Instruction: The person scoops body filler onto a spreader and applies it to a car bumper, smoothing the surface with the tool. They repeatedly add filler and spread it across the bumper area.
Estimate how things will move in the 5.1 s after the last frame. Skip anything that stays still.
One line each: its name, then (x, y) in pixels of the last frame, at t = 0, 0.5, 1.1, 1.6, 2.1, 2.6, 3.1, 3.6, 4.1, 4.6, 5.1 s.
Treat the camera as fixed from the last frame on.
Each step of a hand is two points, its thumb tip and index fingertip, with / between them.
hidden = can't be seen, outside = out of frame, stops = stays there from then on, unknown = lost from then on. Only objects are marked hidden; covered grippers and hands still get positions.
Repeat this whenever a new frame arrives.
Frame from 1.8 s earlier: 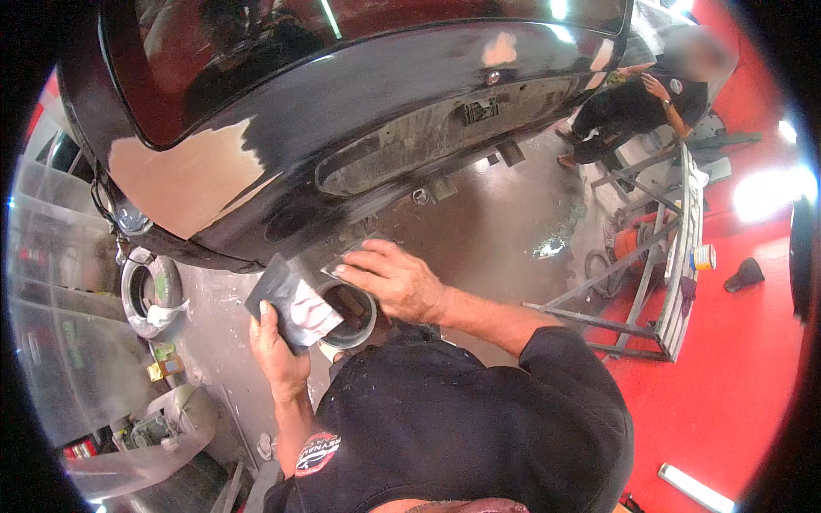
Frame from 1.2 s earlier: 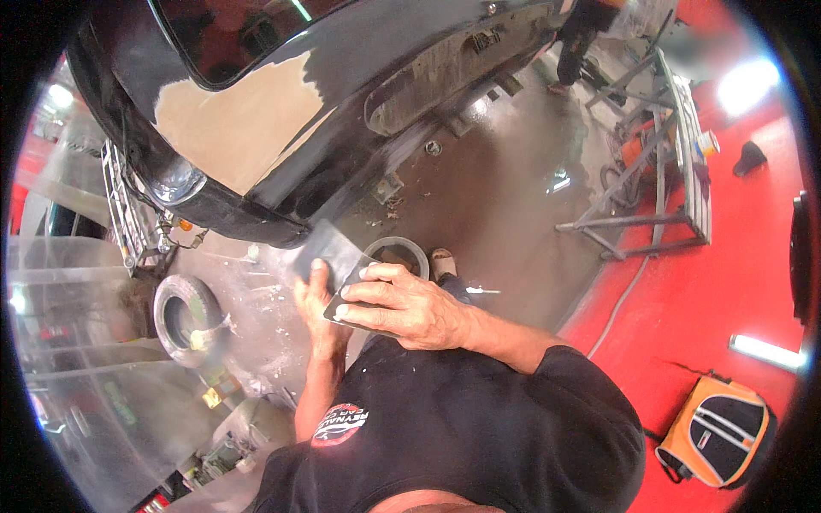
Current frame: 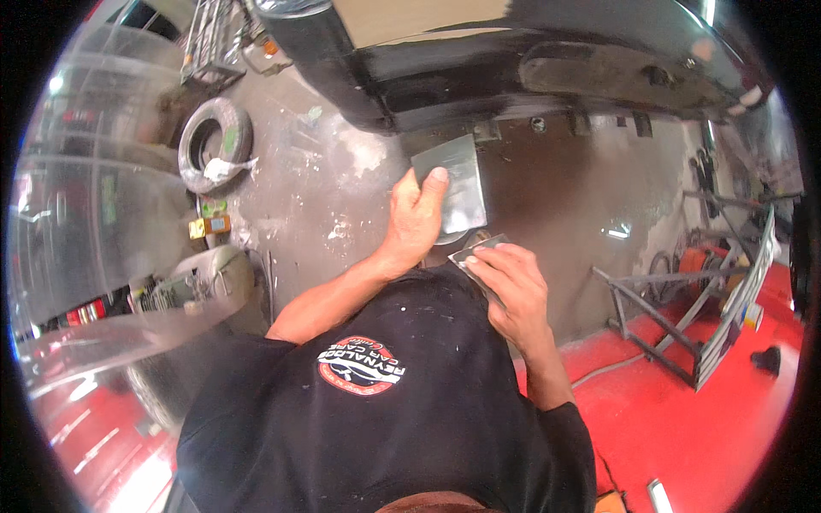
shiny metal filler mixing plate: (450, 187) (451, 198) (475, 206) (458, 201) (453, 205) (462, 196) (454, 194) (441, 208) (412, 187) (415, 185) (421, 185)
dark metal filler spreader: (482, 263) (487, 228) (491, 245) (484, 247) (481, 249) (490, 234) (508, 219) (510, 223) (450, 246) (498, 218) (491, 211)
left hand: (441, 170)/(450, 169) (440, 179)/(457, 174) (468, 202)/(476, 206) (449, 185)/(463, 177) (450, 191)/(463, 180) (460, 190)/(469, 188) (442, 171)/(459, 166) (427, 177)/(449, 177) (404, 169)/(413, 167) (404, 165)/(423, 154) (400, 165)/(424, 158)
right hand: (490, 289)/(472, 260) (504, 257)/(488, 222) (489, 264)/(472, 228) (486, 282)/(471, 258) (489, 278)/(470, 241) (488, 269)/(474, 227) (502, 252)/(495, 220) (509, 264)/(491, 231) (466, 274)/(436, 239) (494, 243)/(481, 203) (490, 241)/(488, 203)

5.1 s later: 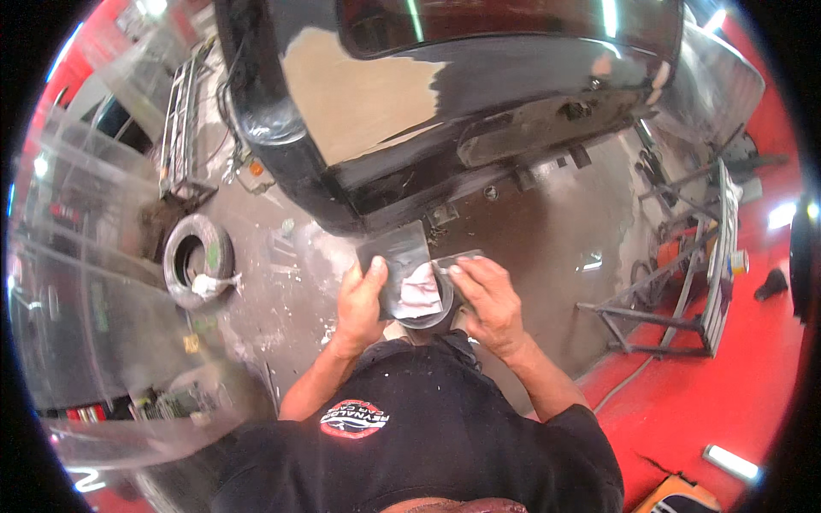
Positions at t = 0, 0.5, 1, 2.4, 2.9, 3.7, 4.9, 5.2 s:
shiny metal filler mixing plate: (400, 269) (407, 256) (409, 267) (413, 275) (418, 273) (398, 270) (410, 273) (409, 277)
dark metal filler spreader: (459, 276) (443, 310) (444, 300) (445, 294) (444, 310) (433, 308) (475, 278) (445, 299)
left hand: (381, 257)/(398, 247) (394, 251)/(400, 245) (398, 262)/(403, 253) (403, 269)/(409, 256) (408, 264)/(417, 261) (389, 266)/(395, 256) (395, 258)/(409, 249) (397, 266)/(409, 256)
right hand: (465, 301)/(454, 270) (448, 334)/(432, 308) (452, 326)/(434, 297) (449, 323)/(433, 296) (448, 324)/(433, 302) (447, 328)/(423, 298) (478, 301)/(464, 267) (454, 322)/(431, 294)

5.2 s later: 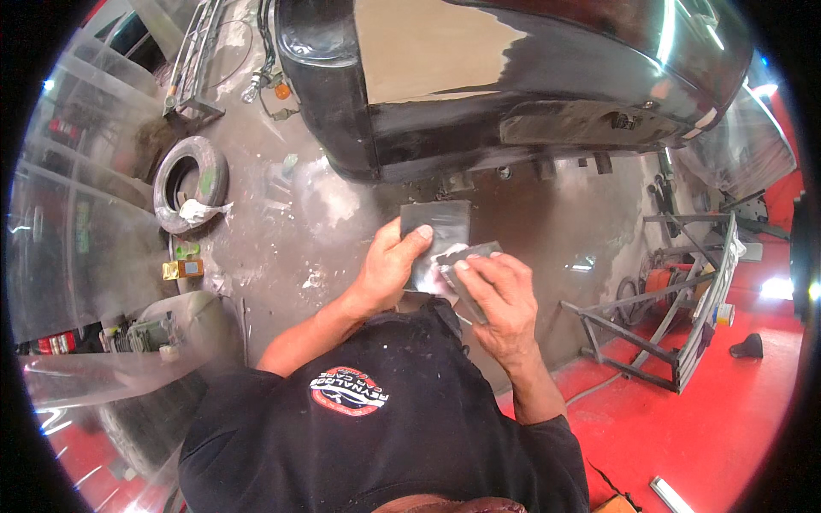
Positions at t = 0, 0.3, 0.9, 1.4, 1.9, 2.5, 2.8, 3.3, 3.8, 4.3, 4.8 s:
shiny metal filler mixing plate: (435, 244) (442, 242) (469, 220) (527, 185) (512, 158) (407, 219) (382, 228) (380, 224) (384, 223) (390, 216) (389, 217)
dark metal filler spreader: (470, 276) (467, 269) (499, 271) (601, 229) (544, 236) (577, 183) (582, 120) (563, 61) (551, 79) (567, 83) (563, 58)
left hand: (425, 229)/(438, 221) (432, 236)/(442, 236) (461, 204)/(469, 200) (512, 171)/(521, 158) (505, 148)/(507, 136) (390, 206)/(397, 199) (366, 215)/(374, 208) (364, 212)/(374, 207) (368, 211)/(375, 208) (374, 203)/(380, 203) (373, 204)/(378, 205)
right hand: (471, 301)/(458, 268) (456, 288)/(458, 251) (490, 302)/(492, 270) (592, 246)/(599, 216) (557, 253)/(551, 233) (591, 187)/(585, 167) (573, 131)/(582, 101) (548, 66)/(558, 40) (545, 98)/(541, 58) (552, 91)/(560, 63) (555, 69)/(554, 36)

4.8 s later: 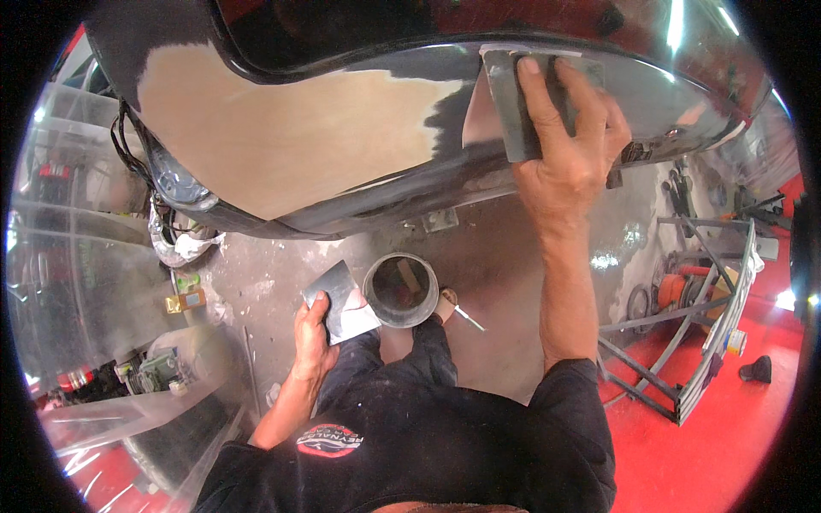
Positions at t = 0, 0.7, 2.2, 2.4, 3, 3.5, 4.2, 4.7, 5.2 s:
shiny metal filler mixing plate: (341, 303) (343, 301) (348, 312) (346, 312) (345, 305) (350, 304) (350, 302) (361, 298) (359, 302)
dark metal filler spreader: (541, 103) (550, 145) (545, 116) (541, 106) (534, 178) (586, 104) (545, 156) (583, 141) (559, 114)
left hand: (322, 292)/(330, 287) (325, 292)/(335, 288) (332, 302)/(341, 296) (331, 301)/(340, 296) (331, 295)/(340, 290) (333, 294)/(343, 289) (334, 291)/(343, 286) (345, 289)/(351, 284) (346, 293)/(351, 288)
right hand: (530, 119)/(523, 67) (531, 157)/(538, 115) (539, 143)/(533, 87) (538, 134)/(525, 73) (527, 189)/(526, 150) (580, 108)/(589, 70) (539, 169)/(534, 136) (569, 156)/(577, 114) (556, 142)/(553, 87)

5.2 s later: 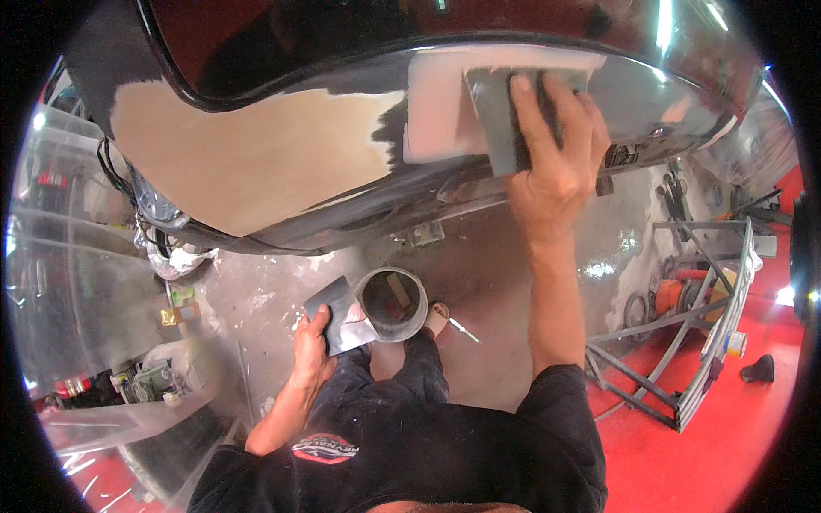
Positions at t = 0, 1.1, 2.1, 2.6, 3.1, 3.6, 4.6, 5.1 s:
shiny metal filler mixing plate: (340, 315) (351, 311) (356, 309) (350, 309) (363, 304) (368, 303) (378, 301) (389, 264)
dark metal filler spreader: (526, 117) (596, 96) (599, 114) (537, 168) (636, 117) (625, 109) (617, 100) (556, 189)
left hand: (326, 306)/(332, 302) (334, 299)/(345, 295) (341, 297)/(347, 294) (336, 298)/(344, 293) (348, 294)/(357, 290) (353, 291)/(360, 286) (363, 292)/(370, 286) (374, 270)/(367, 252)
right hand: (527, 147)/(516, 88) (596, 108)/(603, 65) (592, 123)/(607, 85) (534, 177)/(539, 148) (631, 127)/(646, 90) (627, 125)/(630, 85) (618, 116)/(624, 78) (554, 201)/(557, 171)

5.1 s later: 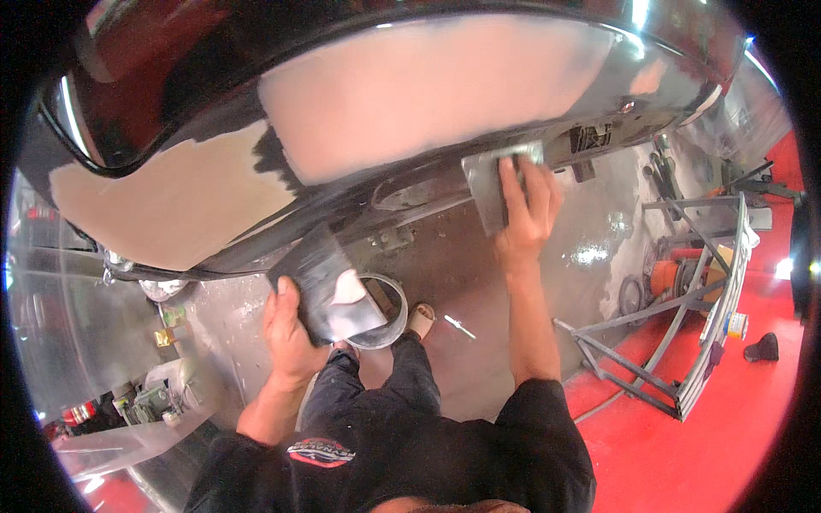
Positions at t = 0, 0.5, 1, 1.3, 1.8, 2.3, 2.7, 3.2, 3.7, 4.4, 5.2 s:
shiny metal filler mixing plate: (326, 285) (386, 272) (417, 284) (426, 260) (368, 255) (376, 307) (378, 304) (377, 303) (372, 301) (376, 308) (372, 310)
dark metal filler spreader: (503, 183) (428, 323) (478, 304) (520, 298) (556, 240) (604, 80) (593, 111) (599, 69) (551, 142) (599, 66) (583, 80)
left hand: (310, 294)/(305, 274) (368, 266)/(377, 256) (400, 265)/(415, 259) (411, 252)/(421, 235) (349, 253)/(353, 234) (360, 298)/(366, 288) (365, 296)/(370, 287) (364, 295)/(369, 286) (359, 292)/(363, 286) (363, 300)/(370, 292) (358, 303)/(365, 294)
right hand: (504, 197)/(501, 163) (438, 342)/(419, 310) (478, 327)/(464, 300) (511, 314)/(513, 278) (546, 255)/(554, 224) (606, 98)/(610, 54) (592, 127)/(598, 83) (610, 99)/(605, 43) (551, 151)/(546, 121) (604, 86)/(605, 42) (586, 94)/(590, 49)

